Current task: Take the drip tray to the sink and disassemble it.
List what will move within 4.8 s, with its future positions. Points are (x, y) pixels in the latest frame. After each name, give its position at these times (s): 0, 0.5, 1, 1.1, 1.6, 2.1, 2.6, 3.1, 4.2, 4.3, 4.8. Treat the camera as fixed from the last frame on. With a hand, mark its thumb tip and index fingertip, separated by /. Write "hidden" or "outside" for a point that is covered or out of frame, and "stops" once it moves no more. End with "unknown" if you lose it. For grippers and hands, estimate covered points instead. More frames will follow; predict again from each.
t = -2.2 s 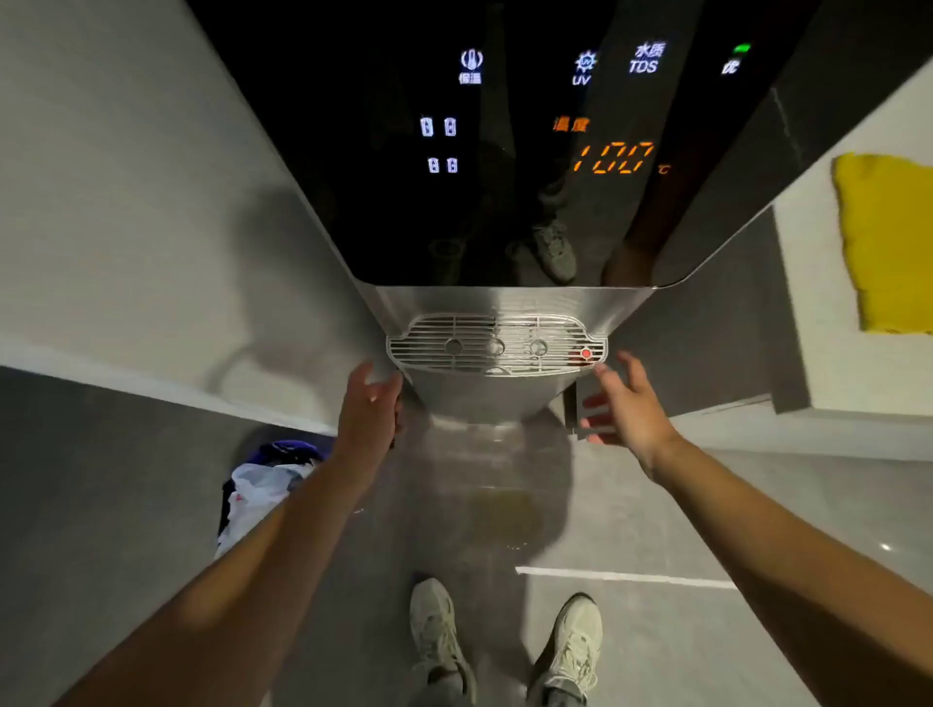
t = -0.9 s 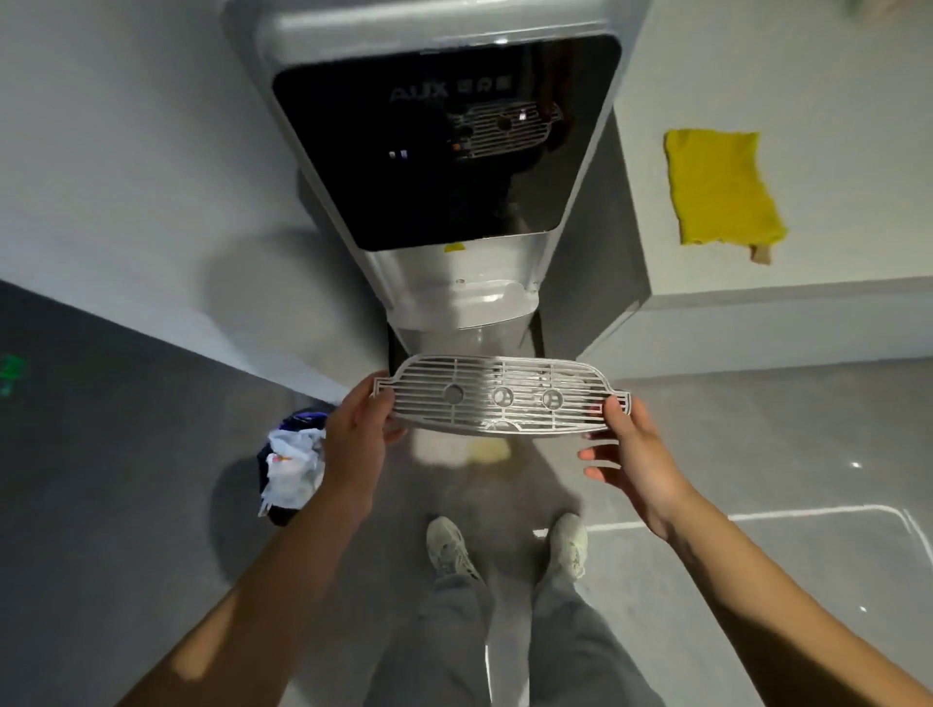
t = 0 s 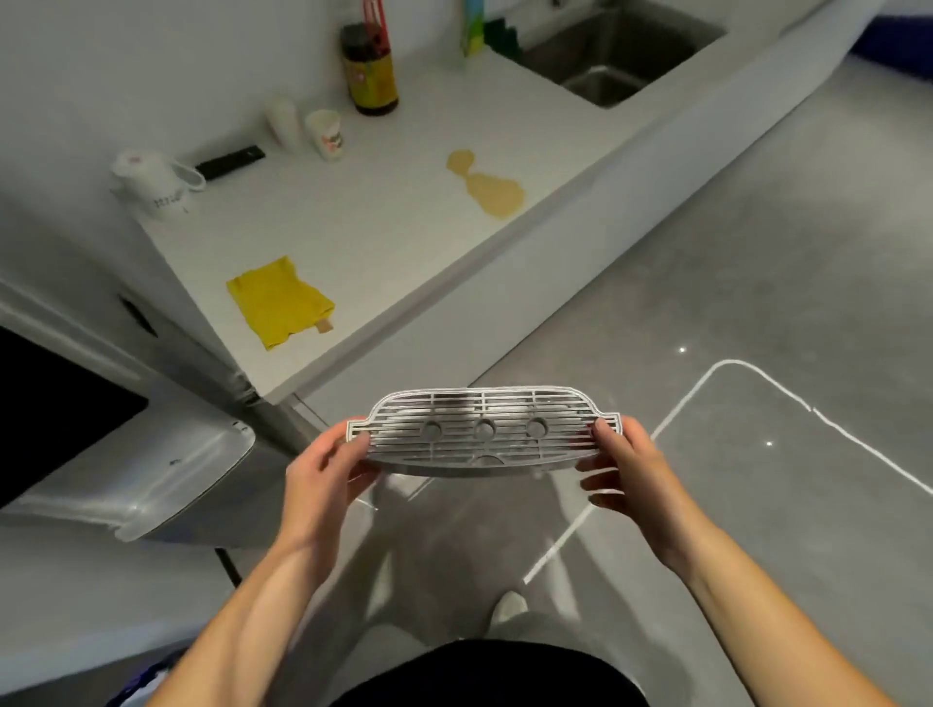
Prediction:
gray drip tray base: (484, 445) (645, 308) (719, 181) (726, 162) (753, 82) (727, 14) outside outside (633, 8) (635, 3) (645, 7)
slotted drip tray grid with red float: (484, 427) (649, 296) (721, 177) (728, 159) (751, 82) (724, 15) outside outside outside outside outside
left hand: (366, 441)/(378, 425) (546, 285)/(554, 278) (636, 162)/(639, 159) (646, 146)/(648, 142) (678, 85)/(678, 83) (666, 23)/(667, 20) outside/(648, 2) outside (599, 8)/(603, 15) (601, 7)/(605, 13) (616, 7)/(616, 16)
right hand: (595, 423)/(583, 436) (752, 309)/(736, 322) (814, 183)/(796, 194) (816, 164)/(798, 176) (825, 72)/(811, 84) (782, 0)/(771, 11) outside outside outside outside outside

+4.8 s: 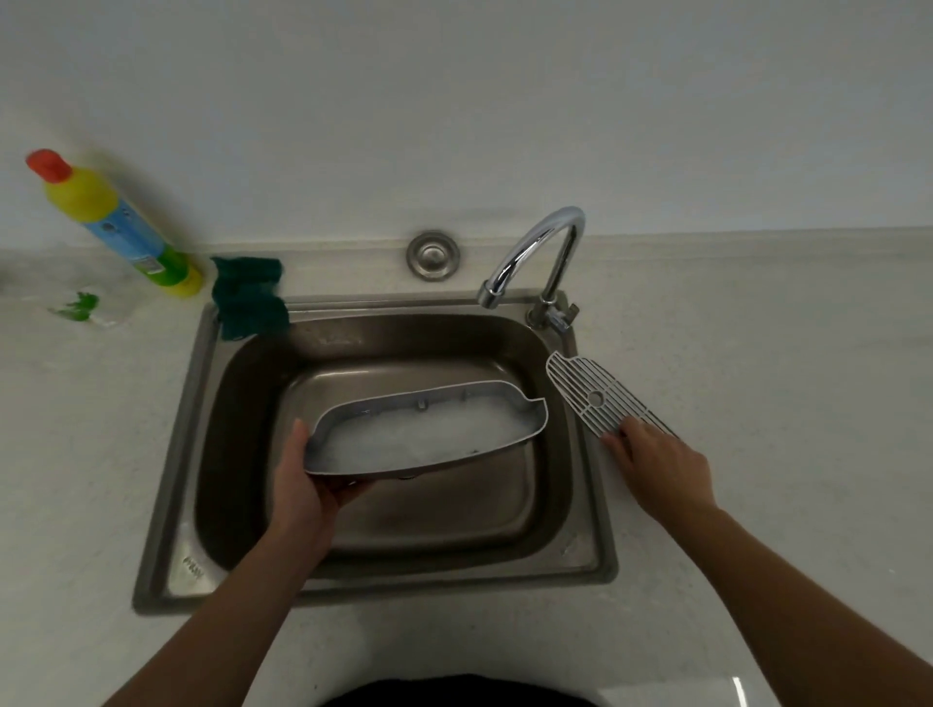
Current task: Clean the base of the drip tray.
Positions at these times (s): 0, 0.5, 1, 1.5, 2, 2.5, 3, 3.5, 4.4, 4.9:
gray drip tray base: (424, 431) (413, 435) (348, 417) (337, 408) (351, 409) (410, 384) (423, 363) (437, 364) (422, 370) (435, 371)
slotted drip tray grid with red float: (625, 417) (633, 444) (616, 425) stops
chrome faucet lever: (570, 313) (570, 313) (570, 313) (570, 313) (570, 313) (565, 312) (552, 313) stops
left hand: (310, 421)/(336, 421) (294, 417)/(317, 419) (281, 385)/(273, 390) (338, 432)/(305, 371) (289, 389)/(277, 380) (288, 369)/(308, 371) (301, 345)/(328, 349) (324, 357)/(356, 379) (305, 354)/(322, 356) (335, 397)/(344, 380)
right hand: (608, 436)/(625, 448) (583, 416)/(589, 420) (520, 465)/(522, 474) (506, 486)/(506, 491) (525, 440)/(522, 444) (566, 305)/(575, 313) (544, 324)/(554, 317) (529, 323)/(530, 349) (530, 357)/(520, 363) (528, 352)/(513, 322)

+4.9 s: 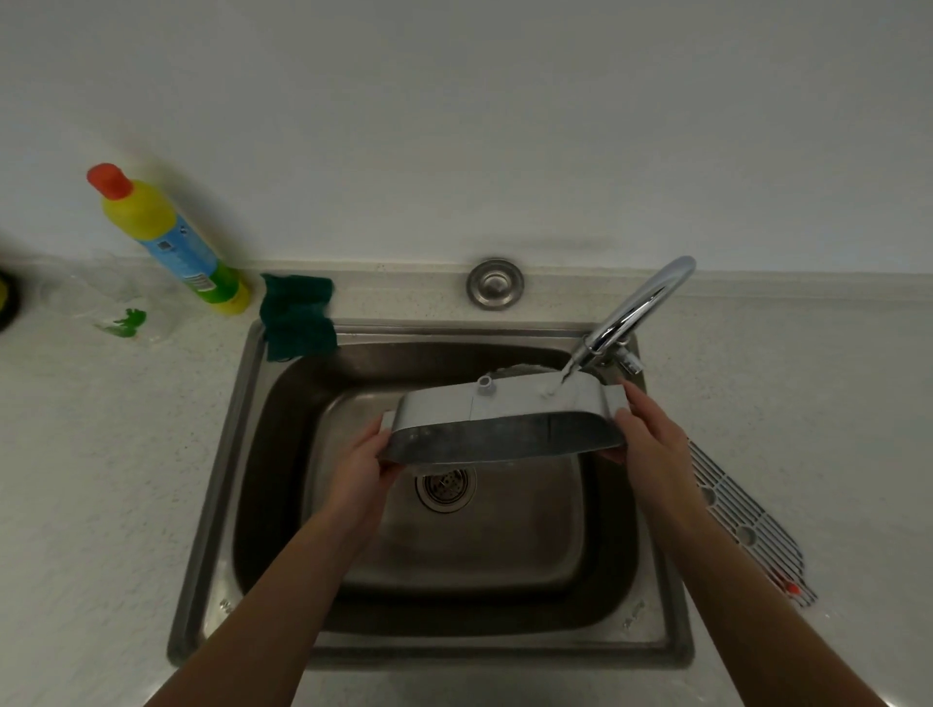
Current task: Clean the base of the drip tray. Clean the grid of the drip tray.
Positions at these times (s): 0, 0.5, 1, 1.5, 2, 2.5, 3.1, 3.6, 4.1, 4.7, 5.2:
gray drip tray base: (503, 418) (503, 406) (501, 408) (514, 419) (506, 426) (507, 430) (419, 402) (426, 415) (387, 428) (334, 447) (159, 434)
slotted drip tray grid with red float: (729, 515) (729, 515) (729, 515) (729, 515) (729, 515) (729, 515) (729, 515) (729, 515) (706, 513) (598, 518) (415, 499)
left hand: (390, 435)/(397, 415) (380, 411)/(387, 394) (380, 415)/(382, 393) (388, 439)/(398, 413) (382, 414)/(384, 420) (419, 433)/(407, 403) (432, 414)/(408, 337) (448, 442)/(432, 366) (411, 449)/(377, 387) (307, 492)/(253, 445) (138, 520)/(74, 506)
right hand: (612, 407)/(603, 377) (626, 414)/(615, 400) (620, 412)/(612, 397) (650, 418)/(637, 390) (624, 416)/(634, 389) (580, 436)/(603, 375) (567, 447)/(570, 394) (611, 367)/(607, 349) (616, 445)/(611, 394) (603, 376)/(603, 377) (541, 483)/(525, 477)

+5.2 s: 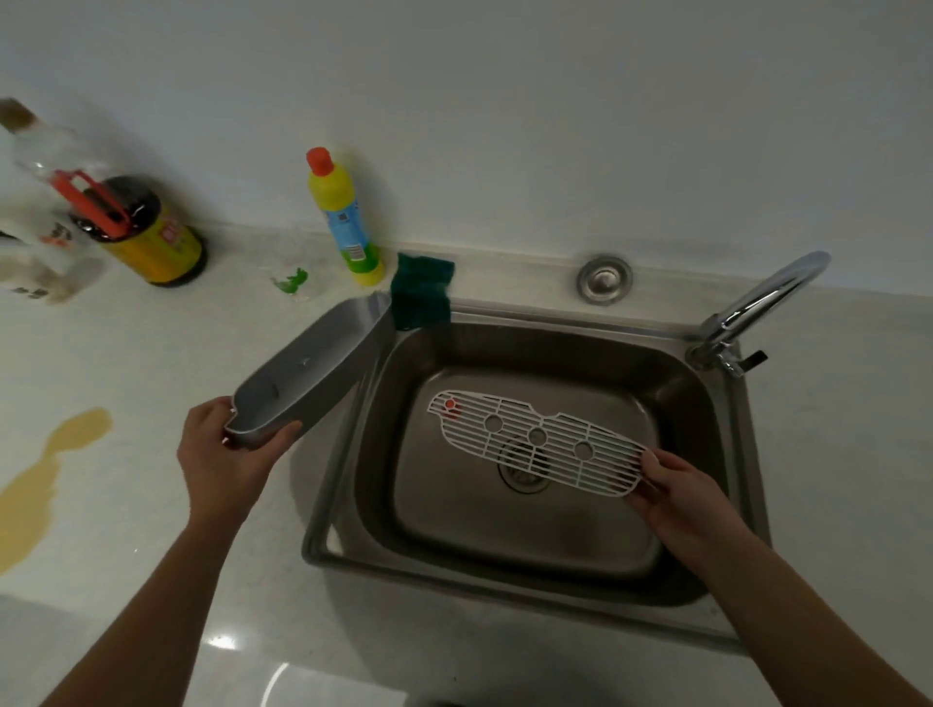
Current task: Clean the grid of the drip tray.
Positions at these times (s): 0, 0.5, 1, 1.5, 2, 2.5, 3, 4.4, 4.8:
slotted drip tray grid with red float: (538, 440) (476, 470) (542, 462) (653, 383) (660, 344) (710, 288) (805, 294) (649, 321) (698, 317)
left hand: (296, 433)/(252, 414) (304, 450)/(243, 442) (446, 412)/(455, 409) (499, 387)/(507, 384) (513, 370)/(522, 368) (514, 362)/(526, 360) (530, 354)/(544, 357) (457, 403)/(462, 396) (489, 380)/(495, 368)
right hand: (638, 459)/(624, 451) (633, 468)/(616, 457) (675, 455)/(654, 446) (744, 394)/(760, 381) (739, 358)/(747, 376) (741, 381)/(724, 400) (767, 393)/(748, 402) (689, 379)/(680, 379) (726, 413)/(720, 405)

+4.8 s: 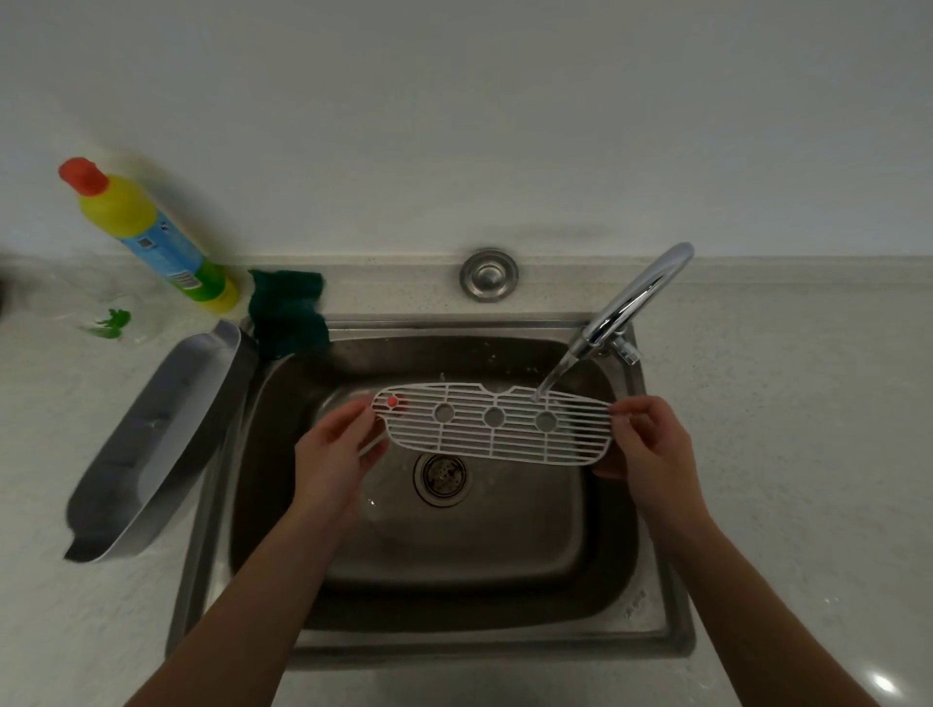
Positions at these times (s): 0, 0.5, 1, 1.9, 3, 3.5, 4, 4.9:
slotted drip tray grid with red float: (494, 421) (522, 421) (486, 419) (509, 408) (497, 414) (482, 414) (445, 411) (531, 415)
left hand: (368, 415)/(374, 399) (399, 424)/(408, 409) (360, 442)/(373, 437) (388, 434)/(396, 424) (378, 431)/(386, 415) (386, 421)/(389, 402) (406, 412)/(413, 399) (492, 402)/(509, 391)
right hand: (619, 417)/(611, 411) (638, 410)/(626, 409) (600, 395)/(587, 383) (626, 403)/(625, 385) (625, 387)/(620, 379) (607, 418)/(594, 403) (554, 462)/(549, 440) (615, 379)/(603, 368)

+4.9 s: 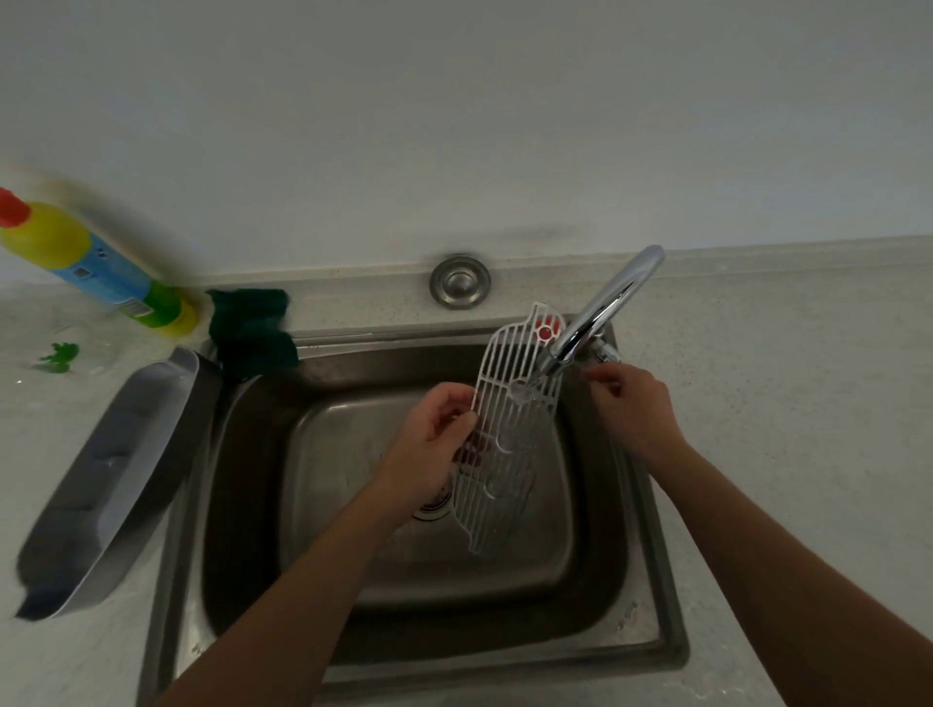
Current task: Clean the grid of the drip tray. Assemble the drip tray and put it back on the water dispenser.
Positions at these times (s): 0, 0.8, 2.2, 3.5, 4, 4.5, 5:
gray drip tray base: (118, 483) (118, 483) (102, 472) outside (11, 629) outside (56, 611)
slotted drip tray grid with red float: (507, 430) (438, 485) (191, 530) outside (16, 610) outside (50, 596)
left hand: (466, 418)/(483, 407) (422, 448)/(439, 439) (94, 566)/(40, 518) outside outside outside outside
right hand: (595, 384)/(582, 373) (497, 434)/(494, 427) (287, 512)/(259, 538) (44, 666)/(104, 528) (86, 631)/(107, 514) (76, 624)/(114, 507) (139, 560)/(189, 541)

